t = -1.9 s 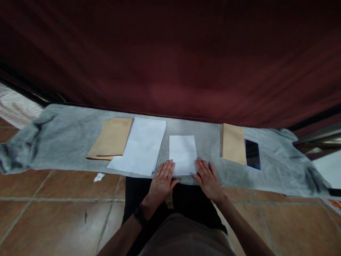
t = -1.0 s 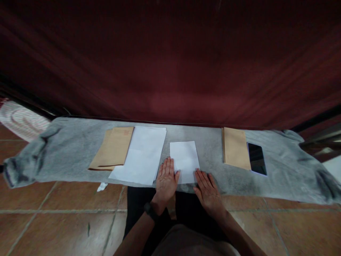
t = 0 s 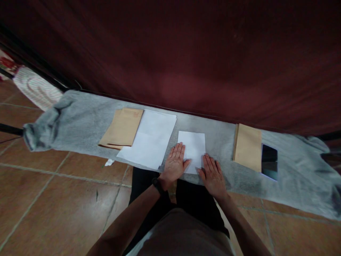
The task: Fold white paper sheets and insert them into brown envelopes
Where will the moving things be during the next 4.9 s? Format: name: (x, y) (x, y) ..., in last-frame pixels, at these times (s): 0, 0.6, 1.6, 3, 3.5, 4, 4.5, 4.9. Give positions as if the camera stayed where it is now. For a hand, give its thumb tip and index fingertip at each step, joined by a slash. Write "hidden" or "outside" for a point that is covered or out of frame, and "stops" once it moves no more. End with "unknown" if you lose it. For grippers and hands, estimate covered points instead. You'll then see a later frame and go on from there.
folded white paper sheet: (191, 151) (192, 151) (191, 151) (191, 152) (196, 147) (199, 141) (194, 151) (194, 152)
left hand: (189, 161)/(185, 146) (191, 163)/(191, 150) (189, 161)/(190, 149) (181, 140)/(179, 133) (190, 133)/(188, 135) (181, 148)/(188, 148) (176, 169)/(184, 167) (194, 165)/(199, 156)
right hand: (199, 171)/(204, 157) (194, 168)/(194, 155) (194, 164)/(195, 153) (202, 152)/(204, 144) (209, 140)/(208, 135) (217, 153)/(211, 148) (205, 173)/(198, 168) (204, 176)/(197, 170)

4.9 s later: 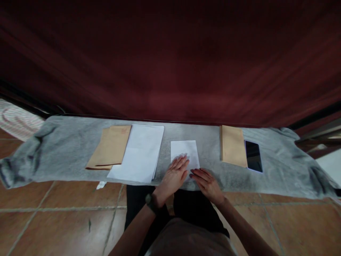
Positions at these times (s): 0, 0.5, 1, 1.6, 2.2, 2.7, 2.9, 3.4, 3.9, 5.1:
folded white paper sheet: (185, 159) (185, 160) (185, 161) (184, 159) (183, 154) stops
left hand: (186, 172)/(190, 163) (162, 158)/(161, 149) (173, 162)/(173, 152) (178, 177)/(181, 173) (174, 157)/(173, 160) (172, 152)/(171, 153) (172, 149)/(170, 151) (173, 147)/(170, 149) (173, 147)/(171, 148) (189, 167)/(184, 153)
right hand: (197, 181)/(190, 177) (197, 181)/(189, 177) (197, 181)/(190, 177) (197, 174)/(193, 173) (195, 155)/(193, 153) (193, 150)/(193, 145) (193, 147)/(194, 142) (193, 145)/(194, 140) (185, 158)/(185, 148) (198, 157)/(198, 147)

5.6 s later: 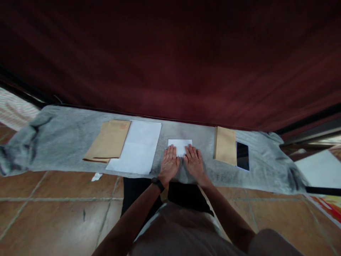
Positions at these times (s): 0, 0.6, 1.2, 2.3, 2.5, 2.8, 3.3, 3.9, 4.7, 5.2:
left hand: (177, 159)/(175, 148) (180, 151)/(178, 141) (178, 150)/(177, 141) (181, 152)/(179, 142) (179, 151)/(176, 142) (177, 151)/(177, 142) (178, 151)/(176, 142) (190, 153)/(189, 144) (177, 146)/(175, 138) (174, 144)/(175, 141)
right hand: (185, 157)/(185, 148) (186, 156)/(186, 147) (182, 151)/(182, 143) (188, 148)/(188, 140) (188, 148)/(188, 139) (181, 154)/(181, 145) (186, 158)/(188, 148) (189, 159)/(187, 151) (188, 146)/(187, 139) (190, 143)/(186, 141)

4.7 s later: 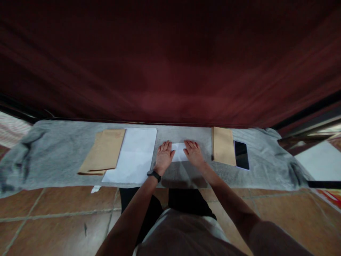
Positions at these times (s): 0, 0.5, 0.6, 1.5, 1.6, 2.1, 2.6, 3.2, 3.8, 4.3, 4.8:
folded white paper sheet: (177, 152) (179, 153) (178, 152) (179, 161) stops
left hand: (174, 151)/(172, 143) (171, 149)/(171, 145) (169, 147)/(171, 145) (173, 174)/(176, 164) (175, 173)/(176, 163) (183, 169)/(179, 155) (183, 168)/(178, 155) (177, 166)/(177, 154) (170, 164)/(168, 154) (181, 171)/(176, 159) (171, 171)/(168, 160)
right hand: (185, 150)/(184, 143) (187, 146)/(183, 145) (187, 145)/(184, 144) (185, 169)/(180, 161) (181, 168)/(179, 159) (183, 169)/(180, 157) (189, 166)/(188, 155) (180, 167)/(179, 157) (188, 165)/(189, 155) stops

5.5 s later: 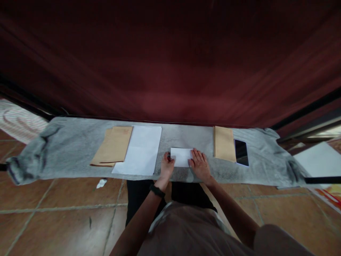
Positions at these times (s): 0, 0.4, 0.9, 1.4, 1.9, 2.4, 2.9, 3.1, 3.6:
left hand: (173, 159)/(170, 152) (171, 159)/(170, 153) (172, 159)/(172, 161) (170, 157)/(169, 157) (181, 163)/(178, 155) (178, 167)/(173, 155) (176, 166)/(173, 155) (177, 165)/(174, 155) (179, 161)/(176, 151)
right hand: (191, 161)/(192, 151) (193, 167)/(190, 158) (193, 156)/(191, 156) (183, 161)/(181, 153) (180, 165)/(178, 155) (185, 162)/(185, 153) (186, 163)/(184, 154) (183, 165)/(180, 157) (186, 162)/(186, 153)

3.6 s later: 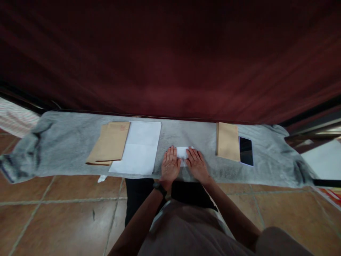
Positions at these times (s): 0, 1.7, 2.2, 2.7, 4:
brown envelope: (114, 141) (98, 147) (143, 155) (150, 157) (161, 167)
left hand: (179, 159)/(176, 149) (94, 155)/(88, 158) (154, 165)/(149, 165) (159, 166)/(157, 168) (173, 176)/(174, 155)
right hand: (187, 161)/(187, 151) (178, 164)/(178, 154) (166, 155)/(163, 152) (168, 158)/(164, 156) (189, 164)/(186, 162)

